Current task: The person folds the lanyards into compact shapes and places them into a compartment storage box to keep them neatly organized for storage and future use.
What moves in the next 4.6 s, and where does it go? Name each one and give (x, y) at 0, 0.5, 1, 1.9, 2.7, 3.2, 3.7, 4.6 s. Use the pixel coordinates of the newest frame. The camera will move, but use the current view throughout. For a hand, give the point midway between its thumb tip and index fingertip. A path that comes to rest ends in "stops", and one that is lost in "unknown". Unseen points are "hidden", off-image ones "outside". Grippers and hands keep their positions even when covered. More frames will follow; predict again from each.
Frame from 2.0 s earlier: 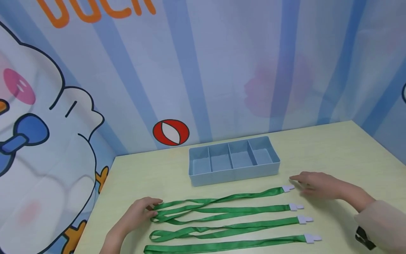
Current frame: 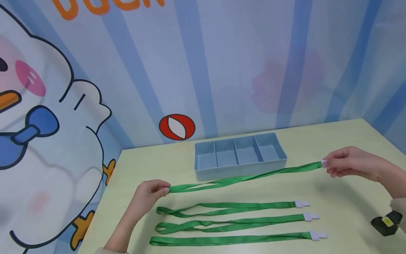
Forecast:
green lanyard with white clip: (244, 179) (244, 180) (246, 184) (240, 189) (239, 183) (243, 182) (239, 181) (243, 169)
left hand: (172, 182) (177, 172) (189, 166) (212, 160) (229, 159) (231, 160) (230, 156) (225, 150)
right hand: (312, 163) (309, 156) (298, 151) (262, 150) (236, 157) (230, 156) (228, 158) (242, 168)

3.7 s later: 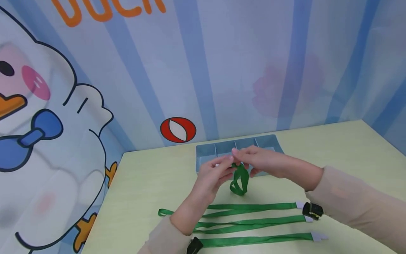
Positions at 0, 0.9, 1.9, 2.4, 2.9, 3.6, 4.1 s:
green lanyard with white clip: (240, 179) (243, 167) (253, 158) (247, 162) (244, 161) (243, 168) (243, 170)
left hand: (230, 155) (226, 149) (218, 167) (207, 164) (209, 164) (212, 169) (218, 166)
right hand: (229, 157) (243, 167) (272, 140) (279, 160) (274, 151) (271, 157) (268, 157)

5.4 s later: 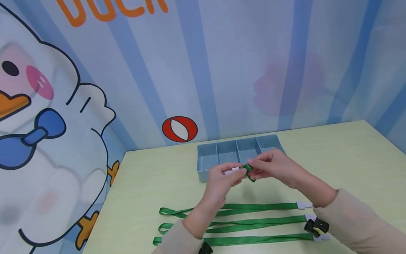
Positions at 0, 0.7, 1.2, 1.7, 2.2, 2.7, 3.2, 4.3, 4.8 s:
left hand: (241, 164) (237, 162) (235, 162) (235, 166) (231, 167) (231, 169) (230, 165) (231, 166) (238, 167)
right hand: (243, 163) (242, 161) (249, 161) (255, 156) (261, 171) (265, 169) (258, 156) (257, 162) unknown

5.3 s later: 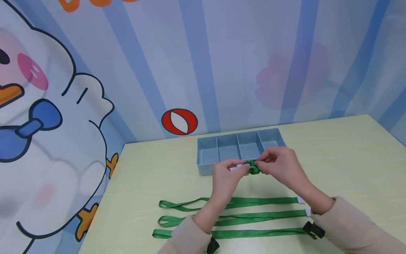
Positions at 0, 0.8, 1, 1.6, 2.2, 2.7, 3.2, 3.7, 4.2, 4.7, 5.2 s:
green lanyard with white clip: (251, 167) (251, 168) (251, 168) (254, 166) (253, 173) (252, 177) (247, 174) (238, 171) (233, 165) (224, 157) (211, 145)
left hand: (245, 160) (247, 162) (247, 162) (245, 161) (245, 169) (245, 175) (240, 172) (231, 169) (226, 164) (219, 156) (209, 147)

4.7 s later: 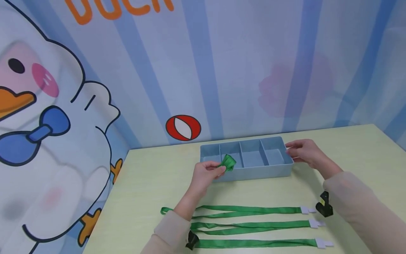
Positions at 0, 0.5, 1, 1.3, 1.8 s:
green lanyard with white clip: (227, 163) (214, 151) (212, 151) (214, 154) (216, 157)
left hand: (222, 163) (212, 153) (209, 150) (212, 154) (212, 157)

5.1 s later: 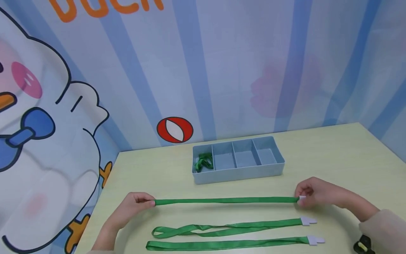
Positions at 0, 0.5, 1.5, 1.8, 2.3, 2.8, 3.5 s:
green lanyard with white clip: (227, 200) (231, 187) (241, 182) (242, 183) (241, 182) (242, 188) (240, 184)
left hand: (160, 196) (160, 189) (166, 180) (169, 174) (180, 161) (198, 158) (228, 160)
right hand: (290, 196) (297, 176) (309, 165) (306, 159) (294, 149) (276, 147) (241, 155)

